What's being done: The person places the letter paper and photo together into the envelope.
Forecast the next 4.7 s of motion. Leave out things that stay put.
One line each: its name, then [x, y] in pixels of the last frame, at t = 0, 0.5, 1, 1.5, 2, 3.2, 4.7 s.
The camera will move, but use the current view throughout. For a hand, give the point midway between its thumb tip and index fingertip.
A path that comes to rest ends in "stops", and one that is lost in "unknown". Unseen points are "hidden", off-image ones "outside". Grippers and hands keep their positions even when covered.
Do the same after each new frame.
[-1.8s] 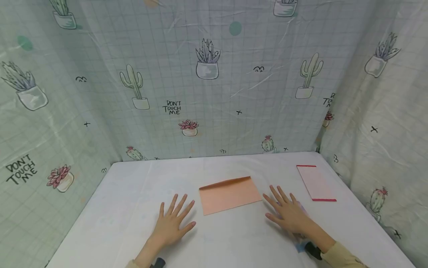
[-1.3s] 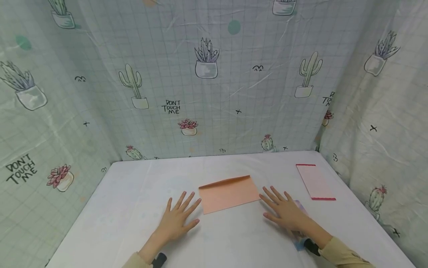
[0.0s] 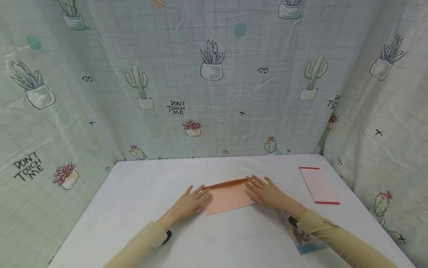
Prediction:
right hand: [247, 192] [242, 194] [240, 193] [239, 189] [237, 186] [233, 184] [238, 189]

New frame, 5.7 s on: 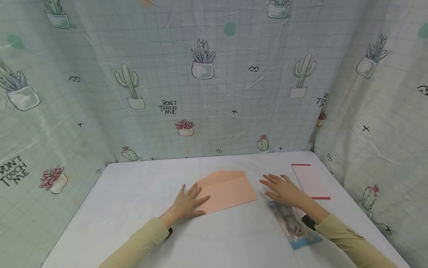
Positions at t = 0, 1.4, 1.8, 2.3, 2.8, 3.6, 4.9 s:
cat photo: [294, 223] [294, 223] [294, 223] [294, 223] [293, 222] [289, 212] [277, 185]
right hand: [262, 188] [275, 210] [274, 210] [274, 210] [274, 210] [272, 196] [278, 171]

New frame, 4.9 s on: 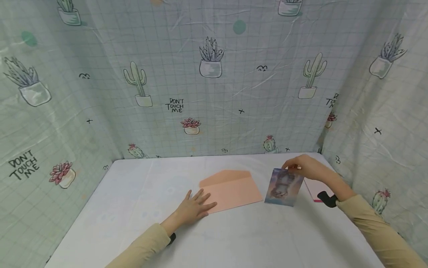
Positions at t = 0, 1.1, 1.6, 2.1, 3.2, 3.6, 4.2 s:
cat photo: [284, 187] [265, 178] [257, 173] [253, 168] [248, 164] [245, 166] [240, 171]
right hand: [286, 172] [277, 163] [269, 160] [266, 156] [260, 152] [258, 155] [252, 160]

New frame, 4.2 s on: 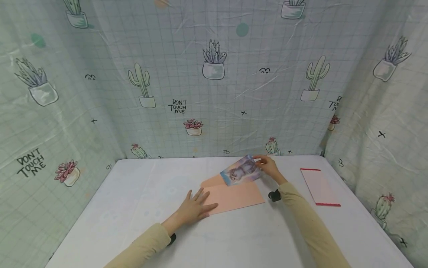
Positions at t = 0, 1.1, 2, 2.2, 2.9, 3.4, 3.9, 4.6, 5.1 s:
cat photo: [241, 172] [231, 177] [230, 180] [230, 181] [231, 184] stops
right hand: [254, 161] [243, 167] [241, 166] [241, 167] [243, 170] [242, 172] [242, 174] [241, 176] [237, 177]

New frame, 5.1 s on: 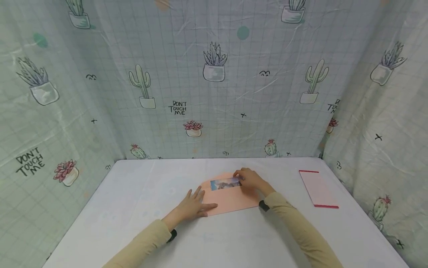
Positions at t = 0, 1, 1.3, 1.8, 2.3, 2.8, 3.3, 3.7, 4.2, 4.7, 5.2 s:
right hand: [236, 179] [225, 183] [223, 185] [222, 189] [223, 190] [223, 191] [224, 192] [226, 193] [235, 196] [235, 191] [219, 193]

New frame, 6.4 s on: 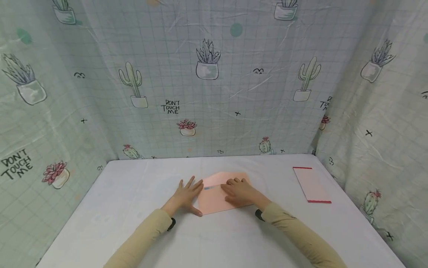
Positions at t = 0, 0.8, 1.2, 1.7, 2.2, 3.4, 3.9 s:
right hand: [222, 193] [243, 193] [265, 187] [288, 177] [299, 168] [296, 172] [297, 173]

